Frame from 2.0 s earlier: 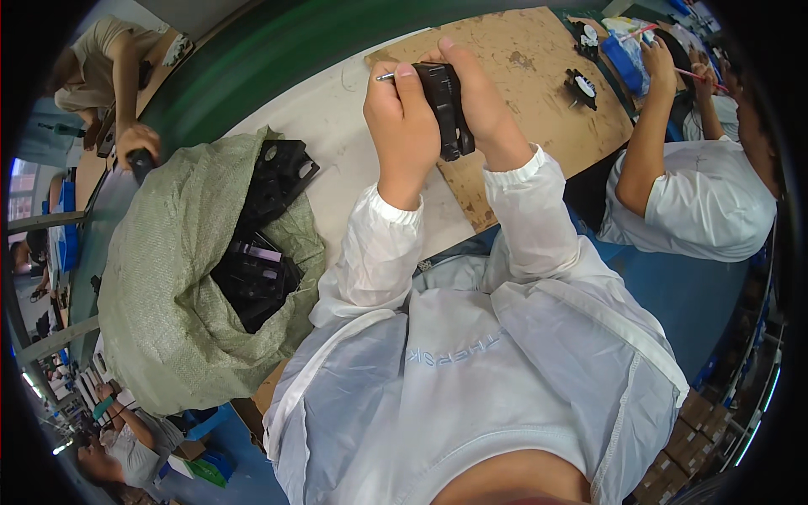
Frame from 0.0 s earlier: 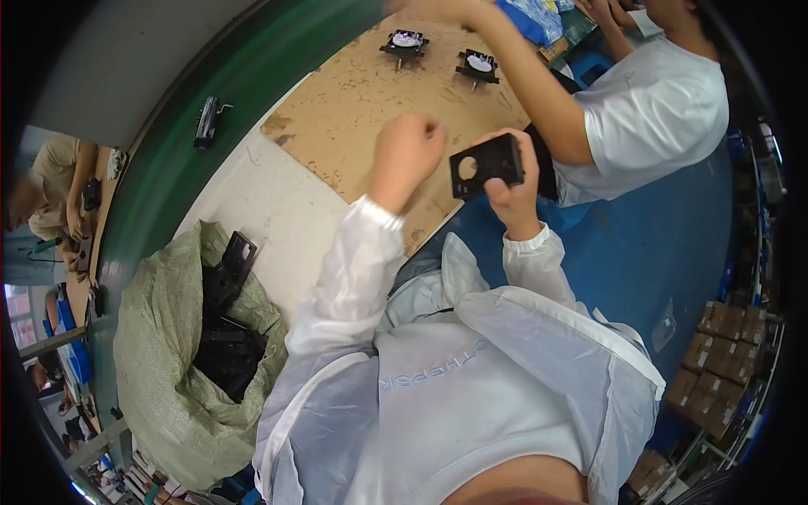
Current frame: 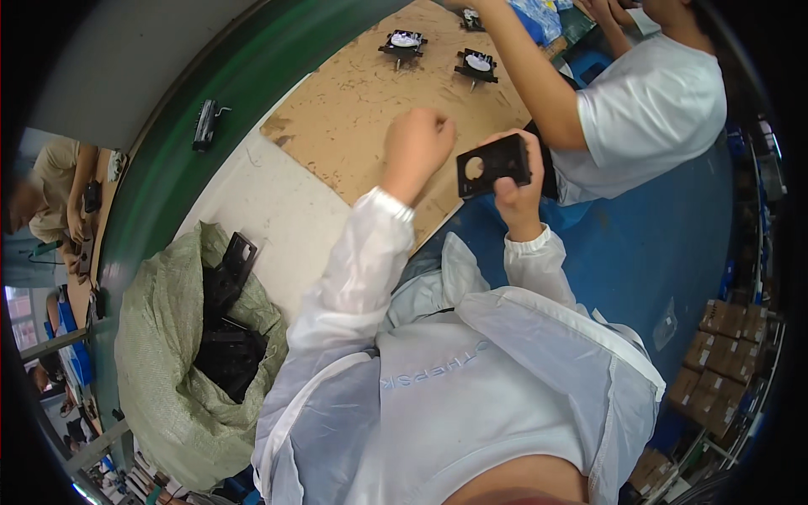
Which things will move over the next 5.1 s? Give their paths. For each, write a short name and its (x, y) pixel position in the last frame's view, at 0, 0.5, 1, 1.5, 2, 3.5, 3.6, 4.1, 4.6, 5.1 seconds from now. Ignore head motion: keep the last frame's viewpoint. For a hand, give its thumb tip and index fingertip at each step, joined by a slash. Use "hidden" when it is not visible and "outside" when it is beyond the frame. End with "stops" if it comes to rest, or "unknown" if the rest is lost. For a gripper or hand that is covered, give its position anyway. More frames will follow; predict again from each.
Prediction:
black plastic cover with holes: (492, 167) (580, 171) (450, 144) (280, 194) (247, 223) (222, 225) (202, 220) (199, 235) (205, 127) (134, 252)
black housing with white gears: (476, 66) (478, 67) (362, 133) (300, 170) (284, 185) (254, 198) (231, 192) (210, 222) (209, 127) (135, 253)
black plastic cover with holes: (236, 260) (236, 260) (236, 260) (236, 260) (236, 260) (236, 260) (236, 260) (236, 260) (235, 238) (234, 214)
left hand: (448, 127)/(436, 134) (469, 87)/(459, 89) (327, 108)/(336, 107) (267, 131)/(288, 124) (267, 134)/(289, 127) (300, 132)/(303, 125) (314, 139)/(301, 130) (283, 179)/(255, 167) (253, 230)/(238, 228) (256, 232)/(255, 226)
right hand: (493, 179)/(501, 136) (601, 184)/(558, 133) (482, 97)/(435, 83) (348, 91)/(315, 98) (340, 95)/(310, 102) (323, 100)/(309, 110) (326, 94)/(305, 105) (276, 104)/(265, 114) (242, 103)/(245, 91) (352, 162)/(342, 172)

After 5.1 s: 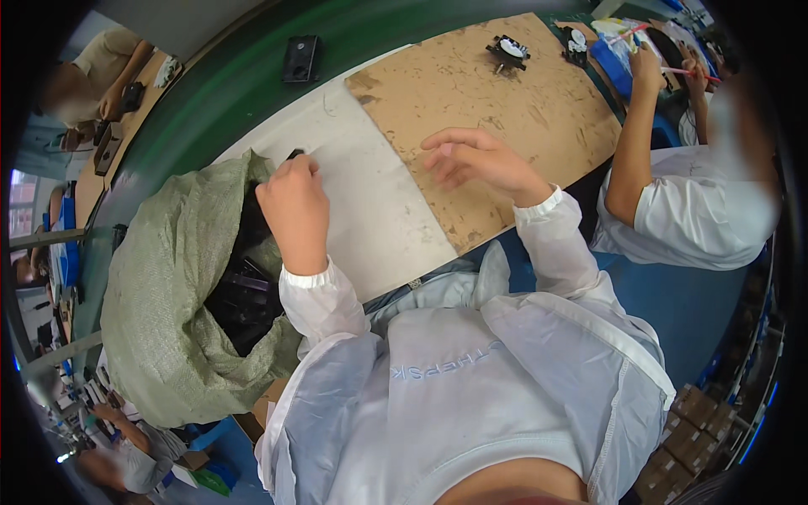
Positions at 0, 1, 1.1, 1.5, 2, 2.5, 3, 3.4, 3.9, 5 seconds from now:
black housing with white gears: (509, 52) (509, 52) (509, 52) (509, 52) (509, 52) (512, 50) (465, 83) (418, 131) (401, 134) (399, 131)
black plastic cover with holes: (294, 158) (322, 196) (323, 186) (352, 144) (486, 128) (556, 181) (544, 139) (467, 117) (448, 132) (437, 121)
black plastic cover with holes: hidden hidden (283, 219) (305, 214) (294, 217) stops
left hand: (312, 183)/(314, 177) (364, 221)/(370, 209) (351, 219)/(357, 202) (305, 212)/(301, 185) (462, 93)/(452, 98) (500, 60)/(488, 60) (440, 60)/(431, 61) (383, 85)/(381, 89) (344, 81)/(357, 82) (350, 83)/(363, 87)
right hand: (440, 148)/(421, 153) (339, 165)/(325, 185) (339, 171)/(326, 185) (364, 144)/(346, 141) (511, 146)/(496, 103) (575, 200)/(557, 153) (557, 146)/(546, 105) (493, 115)/(474, 65) (470, 114)/(445, 63) (461, 103)/(439, 66)

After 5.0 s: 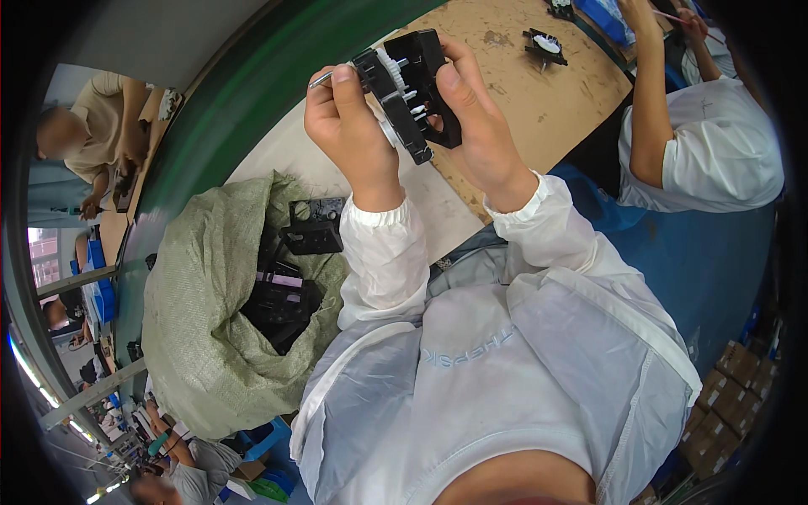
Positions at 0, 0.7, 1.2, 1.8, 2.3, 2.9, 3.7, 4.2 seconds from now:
black housing with white gears: (394, 105) (394, 105) (401, 106) (383, 92) (362, 115) (304, 69) (269, 92) (269, 92)
black plastic cover with holes: (428, 88) (425, 88) (427, 91) (413, 84) (370, 111) (304, 67) (266, 90) (266, 90)
black plastic cover with holes: (312, 237) (312, 237) (312, 237) (312, 237) (312, 237) (308, 229) (586, 83) (627, 113)
left hand: (340, 71)/(354, 73) (343, 76)/(359, 80) (354, 74)/(366, 76) (423, 105)/(394, 82) (391, 134)/(359, 106) (331, 239)/(317, 223) (518, 70)/(509, 70) (541, 66)/(528, 68)
right hand: (448, 67)/(423, 40) (437, 71)/(422, 43) (436, 72)/(422, 49) (454, 64)/(429, 40) (392, 61)/(362, 64) (304, 50)/(318, 44) (603, 85)/(573, 64) (634, 121)/(632, 90)

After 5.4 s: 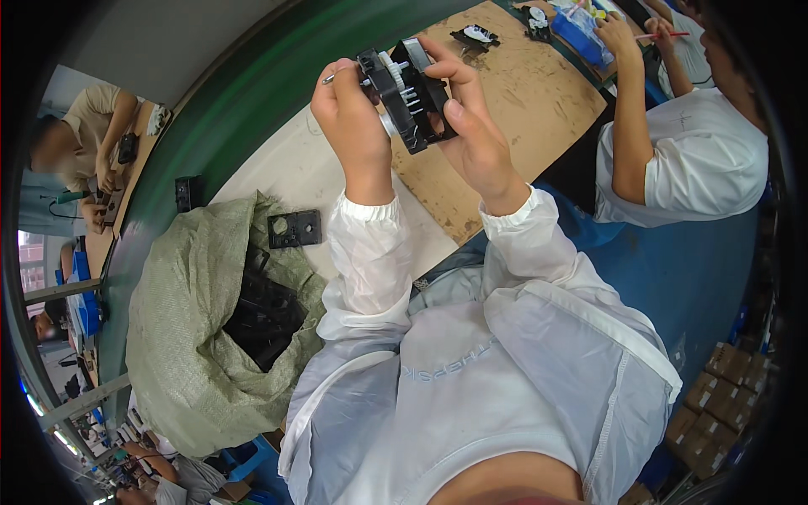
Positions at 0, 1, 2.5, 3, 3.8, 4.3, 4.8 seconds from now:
black housing with white gears: (393, 100) (394, 115) (292, 83) (271, 103) stops
black plastic cover with holes: (428, 90) (412, 102) (291, 80) (269, 100) stops
black plastic cover with holes: (294, 229) (294, 229) (291, 227) (511, 132) (527, 121) (384, 120) (380, 125)
black housing with white gears: (475, 38) (475, 38) (475, 38) (475, 38) (418, 55) (339, 130) (344, 139)
left hand: (343, 68)/(363, 67) (349, 85)/(368, 92) (316, 229)/(313, 229) (444, 61)/(438, 70) (412, 34)/(405, 38) (282, 88)/(300, 98) (289, 92)/(309, 105)
right hand: (447, 107)/(416, 69) (432, 116)/(410, 78) (304, 87)/(292, 62) (496, 147)/(509, 104) (537, 106)/(512, 91) (376, 91)/(350, 101) (376, 87)/(351, 104)

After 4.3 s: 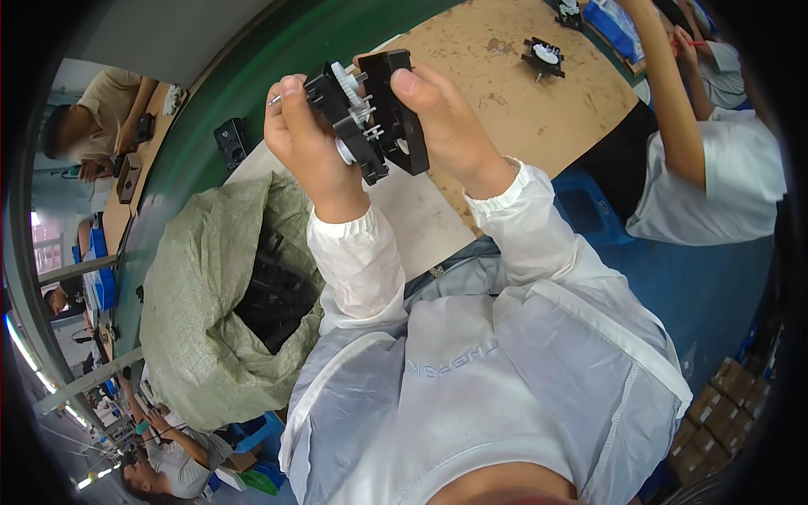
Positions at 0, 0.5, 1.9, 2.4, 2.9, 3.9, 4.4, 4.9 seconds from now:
black plastic cover with holes: (396, 111) (370, 129) (360, 132) (352, 147) (355, 138) (308, 60) (154, 234) (154, 234)
black housing with white gears: (347, 121) (345, 135) (345, 144) (343, 155) (330, 146) (310, 61) (155, 235) (155, 235)
black plastic cover with holes: hidden hidden hidden hidden hidden hidden (485, 130) (636, 195)
left hand: (287, 75)/(309, 83) (295, 79)/(318, 91) (313, 101)/(333, 112) (315, 108)/(333, 123) (348, 112)/(344, 108) (298, 275)/(281, 280) (469, 148)/(461, 132) (536, 67)/(525, 69)
right hand: (389, 77)/(364, 86) (389, 74)/(364, 90) (376, 86)/(361, 114) (374, 92)/(361, 121) (381, 86)/(358, 94) (291, 39)/(289, 37) (488, 130)/(481, 96) (661, 200)/(651, 165)

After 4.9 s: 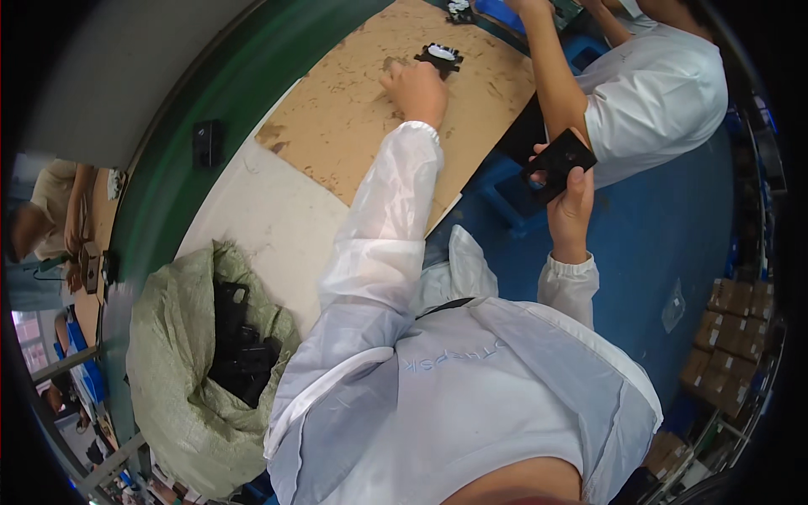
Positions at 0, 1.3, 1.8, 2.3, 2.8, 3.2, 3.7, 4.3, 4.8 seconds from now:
black housing with white gears: (439, 58) (272, 174) (273, 174) (273, 177) (266, 175) (272, 174) (268, 130) (212, 128) (193, 160)
black plastic cover with holes: (558, 165) (263, 181) (261, 183) (259, 187) (271, 170) (274, 173) (264, 126) (210, 125) (191, 158)
black housing with white gears: hidden (458, 4) (458, 4) (458, 4) (458, 4) (458, 4) (458, 4) (463, 5) (460, 30)
left hand: (436, 72)/(426, 77) (236, 133)/(262, 129) (243, 130)/(267, 129) (246, 132)/(272, 130) (250, 135)/(271, 134) (254, 133)/(274, 132) (281, 129)/(273, 123) (217, 134)/(212, 139) (239, 109)/(225, 117)
right hand: (583, 162)/(567, 132) (298, 128)/(289, 87) (305, 127)/(295, 90) (303, 128)/(296, 91) (299, 120)/(289, 103) (295, 120)/(287, 106) (424, 27)/(448, 17) (457, 21)/(483, 19) (464, 45)/(476, 35)

